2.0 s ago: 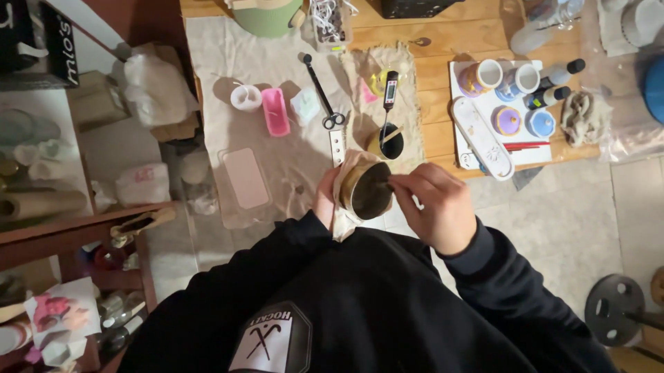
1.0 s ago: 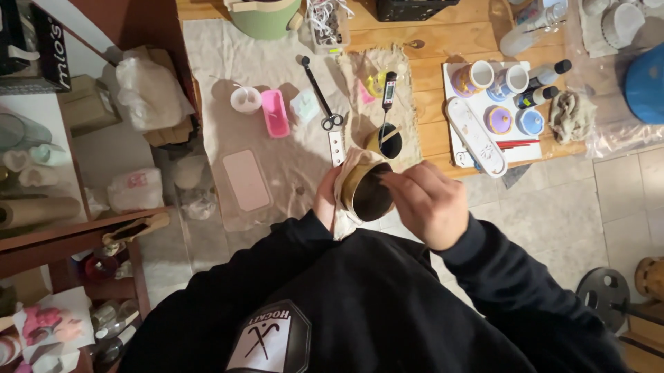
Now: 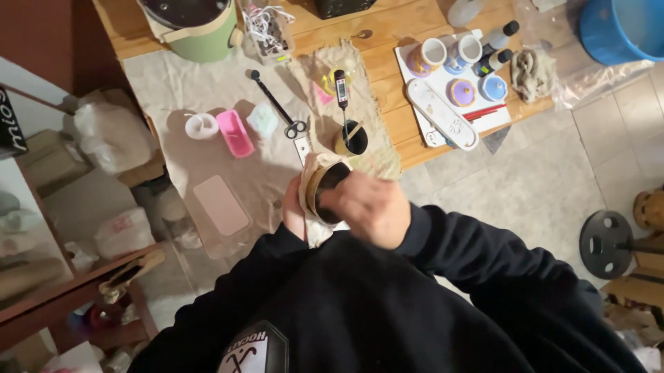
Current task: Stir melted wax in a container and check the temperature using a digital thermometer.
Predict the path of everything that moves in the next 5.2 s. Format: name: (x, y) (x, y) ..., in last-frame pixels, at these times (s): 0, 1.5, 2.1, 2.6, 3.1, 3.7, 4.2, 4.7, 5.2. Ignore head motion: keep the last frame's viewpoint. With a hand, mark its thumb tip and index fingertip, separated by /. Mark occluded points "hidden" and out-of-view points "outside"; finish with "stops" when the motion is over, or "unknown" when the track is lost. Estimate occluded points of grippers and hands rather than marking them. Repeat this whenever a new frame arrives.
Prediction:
wooden stir stick: hidden hidden hidden hidden hidden hidden hidden (331, 209) (330, 193)
right hand: (340, 209)/(328, 197) (344, 216)/(334, 207) (348, 195)/(336, 184) (344, 201)/(332, 185) (339, 202)/(325, 189) (340, 224)/(327, 216) (343, 219)/(333, 209) (348, 212)/(338, 205) (345, 201)/(338, 192)

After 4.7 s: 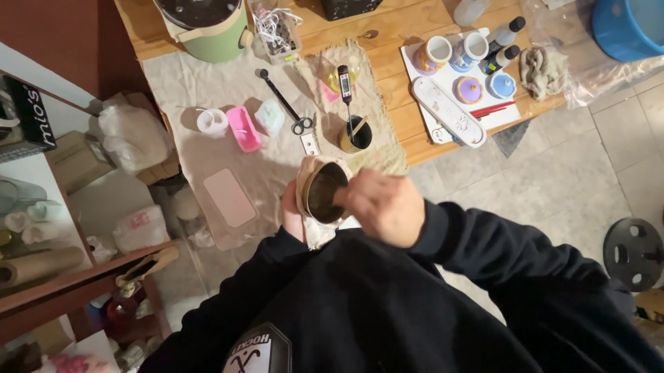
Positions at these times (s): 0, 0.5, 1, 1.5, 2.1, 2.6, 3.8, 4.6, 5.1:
round metal wax pot: (326, 192) (326, 190) (324, 190) (325, 191) (330, 183) (330, 180) (326, 187) (352, 187) (398, 182)
stained white rag: (316, 230) (317, 230) (315, 229) (316, 229) (316, 227) (317, 225) (318, 226) (345, 226) (403, 218)
wooden stir stick: (333, 202) (331, 187) (326, 180) hidden hidden hidden hidden hidden (439, 183)
left hand: (299, 176)/(324, 171) (298, 175)/(322, 168) (298, 174)/(324, 167) (297, 176)/(323, 171) (303, 175)/(326, 169) (303, 173)/(329, 167) (305, 174)/(332, 165) (332, 176)/(356, 171) (376, 180)/(395, 165)
right hand: (350, 206)/(339, 198) (346, 195)/(339, 185) (344, 190)/(335, 180) (344, 197)/(333, 181) (335, 210)/(324, 200) (340, 211)/(327, 202) (337, 192)/(327, 179) (387, 193)/(381, 184) (449, 186)/(448, 179)

